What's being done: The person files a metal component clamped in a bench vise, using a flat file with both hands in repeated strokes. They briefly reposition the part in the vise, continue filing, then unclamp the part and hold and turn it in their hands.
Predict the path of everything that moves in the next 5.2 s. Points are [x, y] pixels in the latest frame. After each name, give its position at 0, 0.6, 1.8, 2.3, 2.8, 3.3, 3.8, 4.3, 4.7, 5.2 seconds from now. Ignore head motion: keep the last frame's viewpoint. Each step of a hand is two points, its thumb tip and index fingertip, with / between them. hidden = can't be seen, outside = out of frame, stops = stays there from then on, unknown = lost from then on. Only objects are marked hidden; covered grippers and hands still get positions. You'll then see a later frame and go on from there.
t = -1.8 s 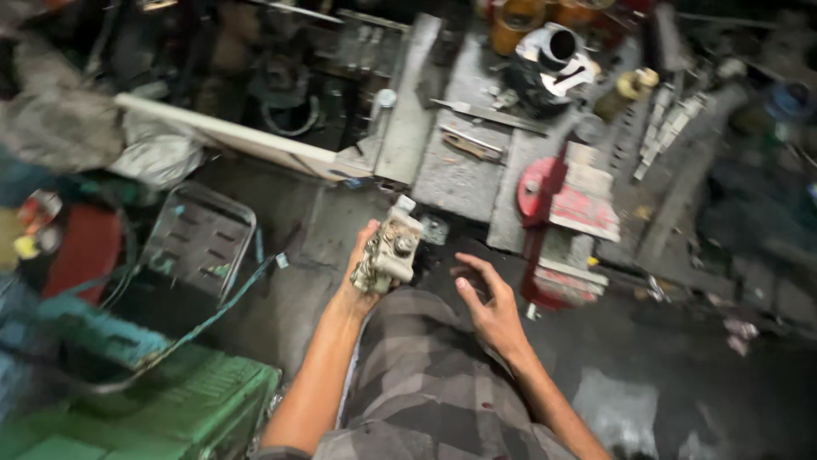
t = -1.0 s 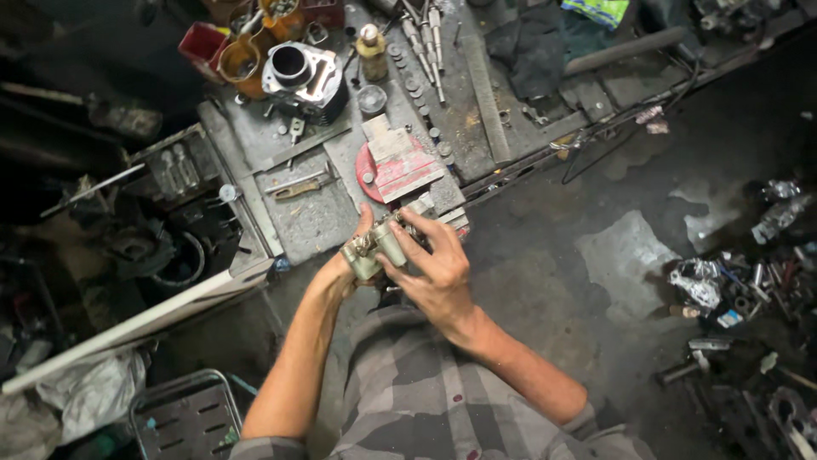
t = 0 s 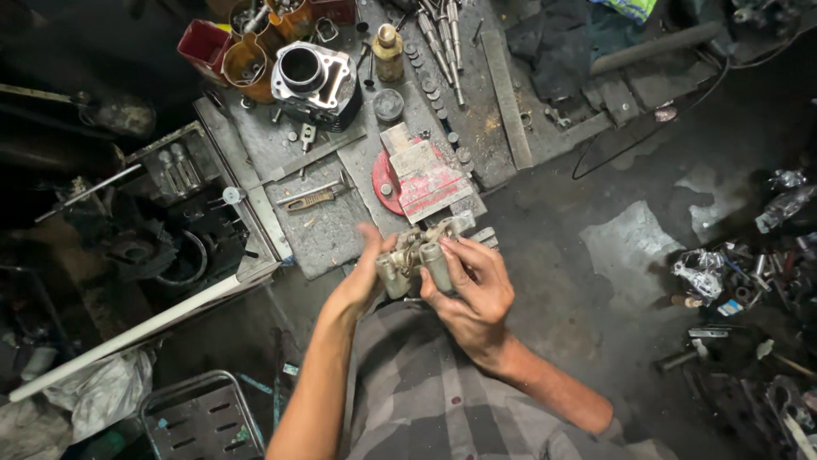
cast metal engine component: [419, 258] [408, 249] [448, 232] [450, 231] [451, 231] [453, 230] [447, 226] stops
vise handle rod: hidden hidden [426, 303] [464, 312] [478, 300] [461, 306] [447, 286] [451, 282] [442, 286] [438, 295]
left hand: [366, 227]/[416, 232] [394, 274]/[415, 254] [403, 239]/[431, 224] [403, 234]/[433, 227] [407, 230]/[434, 227] [406, 221]/[431, 216] [443, 277]/[449, 273] [461, 270]/[463, 272] [435, 280]/[434, 280] [407, 295]/[412, 272]
right hand: [425, 272]/[439, 248] [414, 286]/[427, 258] [420, 335]/[414, 314] [451, 339]/[443, 319] [478, 269]/[471, 265] [440, 291]/[445, 307] [461, 309]/[461, 298] [462, 297]/[458, 287] [447, 303]/[445, 294] [521, 165]/[531, 151]

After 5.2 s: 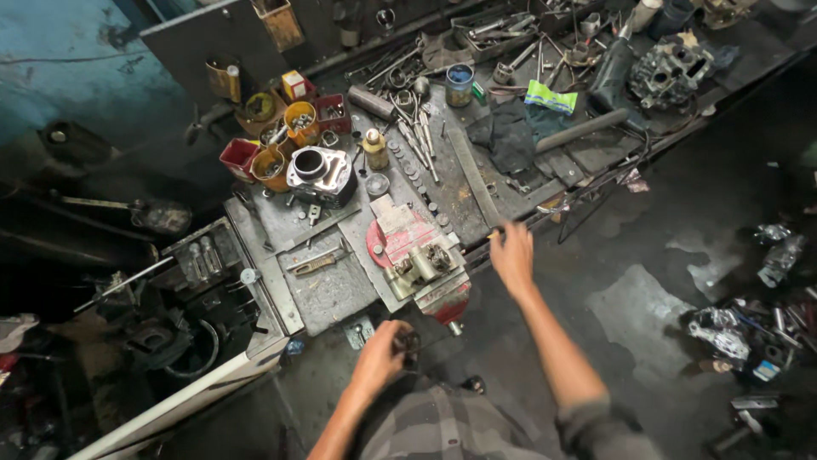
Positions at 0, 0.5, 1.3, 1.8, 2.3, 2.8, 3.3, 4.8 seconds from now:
flat metal file: [475, 179] [469, 170] [546, 296] [522, 289] [474, 252] [471, 243] [457, 233] [472, 257]
small dark metal piece: [406, 342] [365, 354] [355, 311] [348, 248] hidden hidden hidden hidden
left hand: [405, 355]/[408, 332] [377, 357]/[373, 340] [370, 314]/[358, 294] [363, 246]/[364, 239] [452, 225]/[428, 223] [456, 219]/[429, 224] [452, 193]/[438, 201] [461, 212]/[450, 213]
right hand: [493, 228]/[500, 217] [469, 206]/[493, 189] [542, 338]/[551, 307] [516, 330]/[520, 294] [488, 309]/[491, 276] [496, 305]/[495, 280] [476, 286]/[473, 263] [491, 305]/[487, 284]

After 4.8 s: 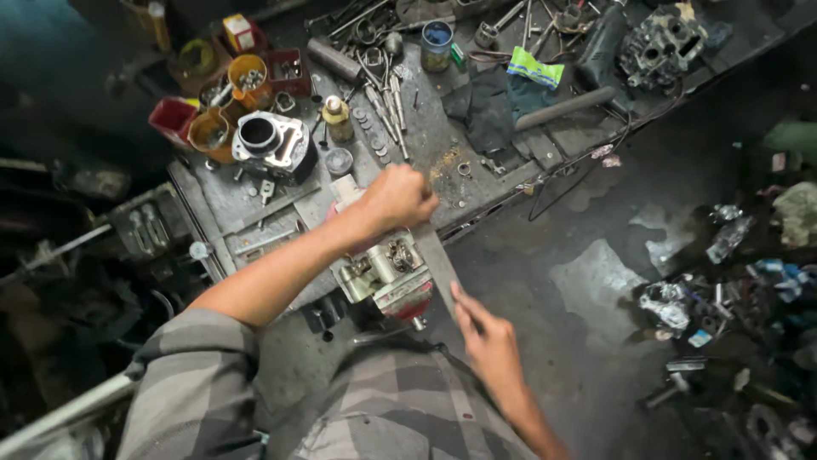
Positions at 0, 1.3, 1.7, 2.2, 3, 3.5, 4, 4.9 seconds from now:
flat metal file: [437, 258] [419, 209] [404, 188] [408, 194] [427, 250] [430, 254] stops
left hand: [430, 195]/[419, 195] [416, 154]/[401, 152] [401, 123]/[381, 124] [406, 128]/[395, 130] [422, 183]/[405, 186] [423, 191]/[410, 192] stops
right hand: [455, 302]/[453, 279] [445, 257]/[441, 235] [431, 232]/[427, 212] [432, 237]/[429, 216] [446, 295]/[443, 274] [449, 300]/[445, 274] [451, 301]/[448, 279] [455, 300]/[451, 277]

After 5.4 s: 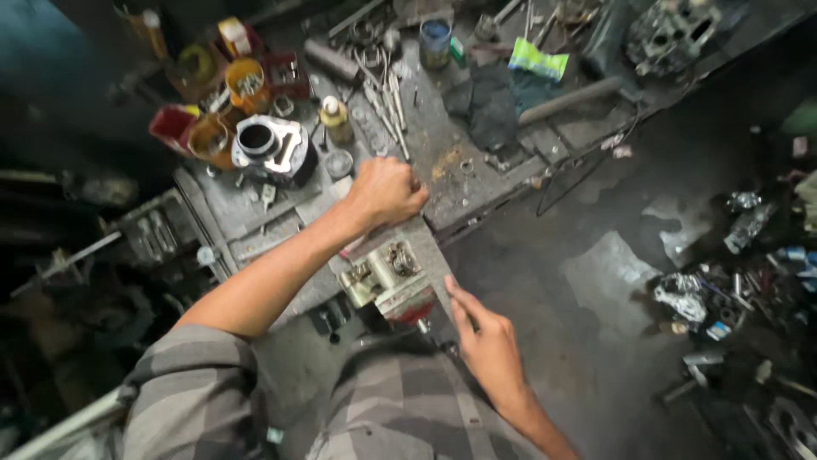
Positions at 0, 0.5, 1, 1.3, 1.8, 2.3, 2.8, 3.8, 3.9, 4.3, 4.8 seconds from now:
flat metal file: [431, 258] [434, 249] [434, 224] [413, 200] [420, 208] [424, 229] [426, 237] [433, 252] [412, 198] [433, 257] [442, 269]
left hand: [417, 188]/[403, 191] [424, 184]/[410, 186] [423, 156]/[406, 155] [404, 136]/[392, 137] [407, 145]/[393, 151] [416, 162]/[396, 169] [417, 172]/[405, 175] [417, 185]/[406, 192] [404, 137]/[383, 138] [419, 188]/[406, 197] [430, 196]/[419, 198]
right hand: [452, 299]/[448, 276] [460, 298]/[455, 274] [461, 268]/[456, 247] [436, 237]/[433, 217] [442, 247]/[439, 226] [445, 270]/[441, 247] [450, 281]/[446, 258] [454, 292]/[451, 269] [437, 242]/[431, 220] [456, 301]/[450, 280] [460, 313]/[457, 291]

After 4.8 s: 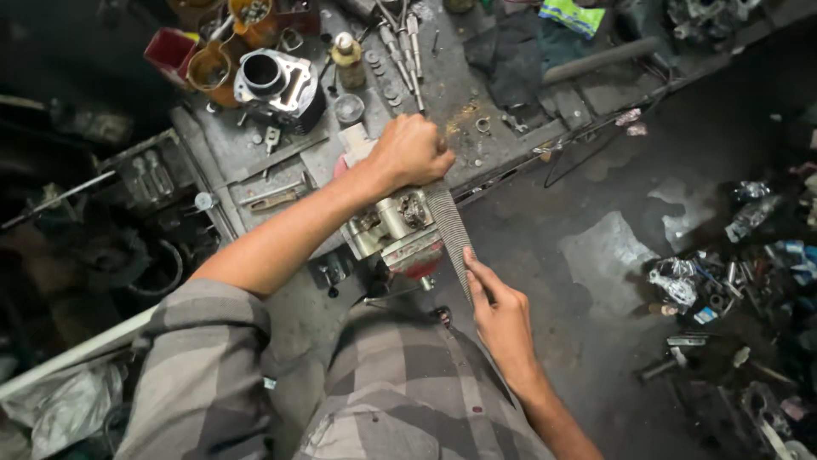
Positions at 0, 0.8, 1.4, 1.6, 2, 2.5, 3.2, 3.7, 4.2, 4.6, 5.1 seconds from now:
flat metal file: [451, 227] [424, 137] [421, 134] [452, 214] [420, 134] [426, 167] [426, 164] [445, 220] [442, 219] [419, 147] [422, 155]
left hand: [444, 152]/[432, 152] [418, 68]/[404, 71] [416, 65]/[405, 70] [445, 142]/[431, 147] [422, 66]/[401, 64] [419, 98]/[408, 107] [418, 97]/[410, 100] [437, 149]/[428, 160] [436, 151]/[420, 154] [415, 79]/[399, 80] [419, 97]/[404, 98]
right hand: [467, 272]/[465, 251] [452, 184]/[450, 163] [447, 180]/[445, 158] [474, 261]/[473, 238] [451, 173]/[449, 152] [447, 212]/[446, 189] [450, 209]/[449, 186] [466, 264]/[465, 242] [463, 262]/[460, 234] [443, 192]/[441, 170] [449, 200]/[443, 175]

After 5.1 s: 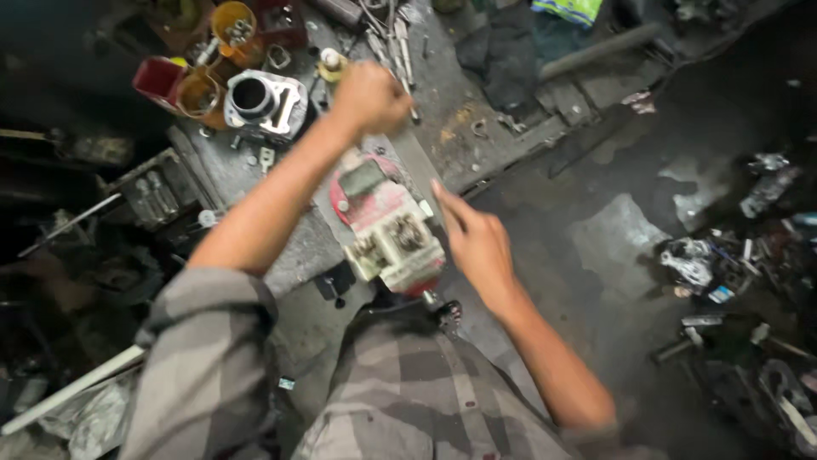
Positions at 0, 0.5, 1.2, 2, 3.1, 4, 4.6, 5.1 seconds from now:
flat metal file: [417, 166] [463, 223] [500, 254] [497, 273] [418, 163] [448, 243] [441, 232] [446, 239]
small dark metal piece: hidden hidden [334, 234] [345, 304] hidden hidden hidden hidden
left hand: [411, 105]/[395, 106] [454, 143]/[441, 148] [346, 231]/[345, 227] [355, 308]/[348, 295] [414, 91]/[407, 101] [447, 166]/[436, 171] stops
right hand: [446, 213]/[439, 188] [486, 261]/[493, 235] [523, 317]/[493, 272] [502, 316]/[516, 275] [438, 213]/[438, 191] [463, 282]/[464, 259] [459, 275]/[459, 253] [464, 278]/[465, 257]

